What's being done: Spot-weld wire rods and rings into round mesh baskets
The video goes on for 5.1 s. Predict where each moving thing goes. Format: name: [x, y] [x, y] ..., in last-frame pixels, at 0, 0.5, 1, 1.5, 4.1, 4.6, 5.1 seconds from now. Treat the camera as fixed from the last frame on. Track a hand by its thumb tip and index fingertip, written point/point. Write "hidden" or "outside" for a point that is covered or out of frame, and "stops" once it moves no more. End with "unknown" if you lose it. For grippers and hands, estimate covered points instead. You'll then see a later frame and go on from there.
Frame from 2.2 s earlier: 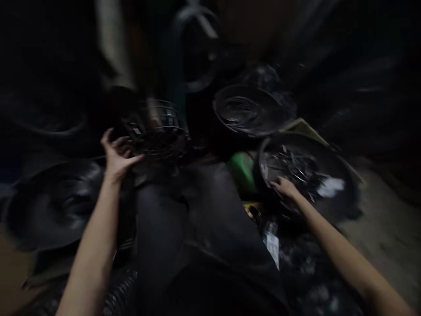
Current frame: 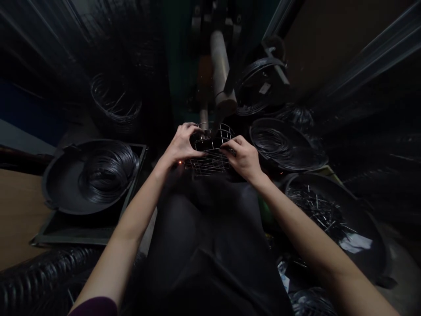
round wire mesh basket: [210, 151] [207, 142] [197, 153] [208, 157] hidden hidden [201, 155]
short metal rod: hidden hidden [244, 200] [204, 158] hidden hidden hidden
short metal rod: hidden hidden hidden hidden hidden [294, 203] [298, 215]
left hand: [205, 156]/[202, 134] [202, 144]/[195, 118] [186, 163]/[171, 134] [200, 170]/[201, 149] unknown
right hand: [222, 149]/[221, 148] [230, 134]/[227, 136] [240, 205]/[236, 201] [211, 170]/[206, 161] [305, 204]/[304, 204] [297, 206]/[299, 205] [285, 208]/[277, 205]

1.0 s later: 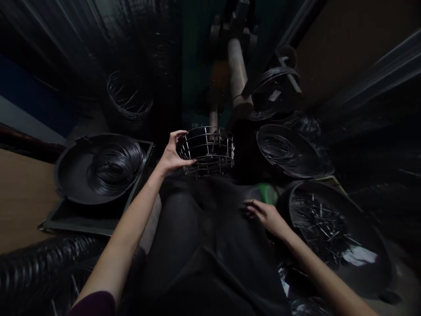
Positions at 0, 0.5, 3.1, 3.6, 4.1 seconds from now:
round wire mesh basket: [207, 152] [217, 156] hidden hidden [210, 154]
short metal rod: [249, 201] [213, 157] hidden hidden hidden
short metal rod: hidden hidden hidden [297, 209] [301, 221]
left hand: [196, 161]/[183, 132] [208, 169]/[211, 147] unknown
right hand: [245, 205]/[241, 202] [219, 169]/[214, 160] [308, 212]/[307, 211] [300, 213]/[302, 212] [288, 213]/[279, 210]

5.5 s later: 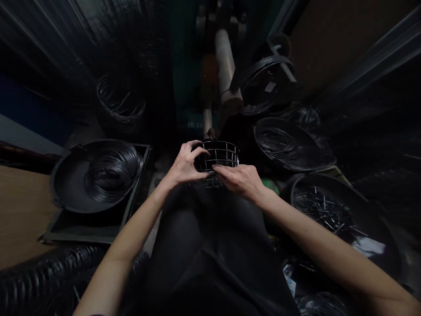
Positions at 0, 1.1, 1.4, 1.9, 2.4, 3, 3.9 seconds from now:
round wire mesh basket: [215, 162] [213, 155] [211, 150] [210, 142] [205, 145] [210, 156] [213, 154]
short metal rod: hidden hidden hidden [239, 129] [228, 166] [209, 155] hidden
left hand: [206, 173]/[207, 155] [208, 158]/[206, 136] [208, 148]/[205, 128] [205, 142]/[200, 115] [193, 159]/[182, 130] [205, 167]/[204, 148] [209, 161]/[206, 138]
right hand: [222, 174]/[211, 167] [224, 154]/[223, 153] [222, 145]/[223, 143] [241, 128]/[233, 136] [223, 168]/[223, 166] [215, 167]/[209, 157] [221, 158]/[215, 152]

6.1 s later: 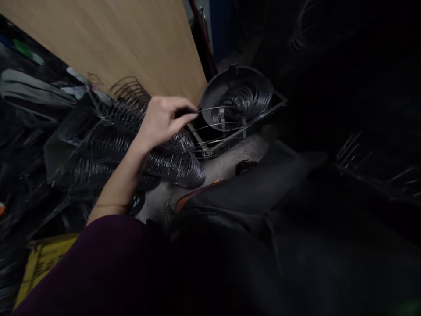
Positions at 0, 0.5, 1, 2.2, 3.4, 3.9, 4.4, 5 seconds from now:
round wire mesh basket: [220, 130] [178, 168] hidden hidden hidden hidden hidden hidden
round wire mesh basket: hidden hidden [327, 215] [357, 216] [351, 210] stops
thin wire ring: hidden hidden hidden hidden hidden hidden [244, 97] [288, 60]
left hand: [200, 117]/[199, 116] [179, 176]/[176, 176] unknown

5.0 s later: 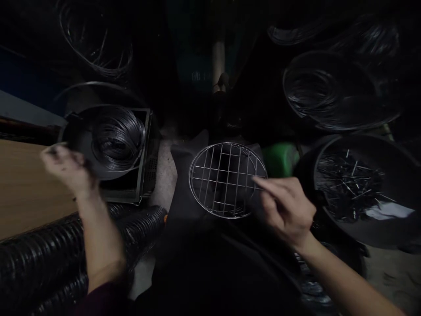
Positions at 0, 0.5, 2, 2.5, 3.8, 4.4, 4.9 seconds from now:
round wire mesh basket: [228, 180] [231, 179] [229, 177] [231, 178] [217, 177] [228, 155] [237, 154]
thin wire ring: [95, 118] [231, 178] hidden hidden hidden hidden hidden
left hand: [69, 147]/[75, 144] [210, 145]/[214, 142] [202, 147]/[205, 140] [214, 154]/[217, 144] [211, 137]/[211, 124] [217, 152]/[222, 100] [225, 169]/[228, 128]
right hand: [257, 195]/[248, 178] [270, 168]/[268, 161] [266, 201]/[265, 187] [265, 195]/[265, 179] [336, 167]/[334, 165] [325, 153]/[321, 163] [280, 170]/[275, 165]

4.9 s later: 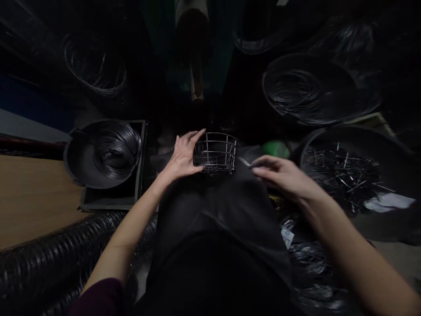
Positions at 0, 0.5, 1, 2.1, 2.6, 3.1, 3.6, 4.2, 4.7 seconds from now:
round wire mesh basket: [214, 154] [205, 144] [199, 125] [195, 109] [193, 105] [194, 103] [190, 133] [200, 120] [199, 113]
short metal rod: [245, 162] [201, 148] [196, 131] hidden hidden hidden hidden hidden hidden
left hand: [206, 168]/[203, 131] [192, 159]/[192, 127] [189, 145]/[187, 112] [183, 120]/[178, 92] [179, 106]/[175, 80] [176, 118]/[157, 86] [183, 151]/[166, 116] [195, 137]/[190, 112] [193, 131]/[187, 103]
right hand: [253, 165]/[251, 161] [213, 155]/[202, 148] [209, 138]/[198, 133] [208, 107]/[213, 107] [205, 90]/[209, 92] [252, 121]/[238, 127] [219, 160]/[218, 152] [214, 135]/[200, 126] [209, 126]/[196, 119]

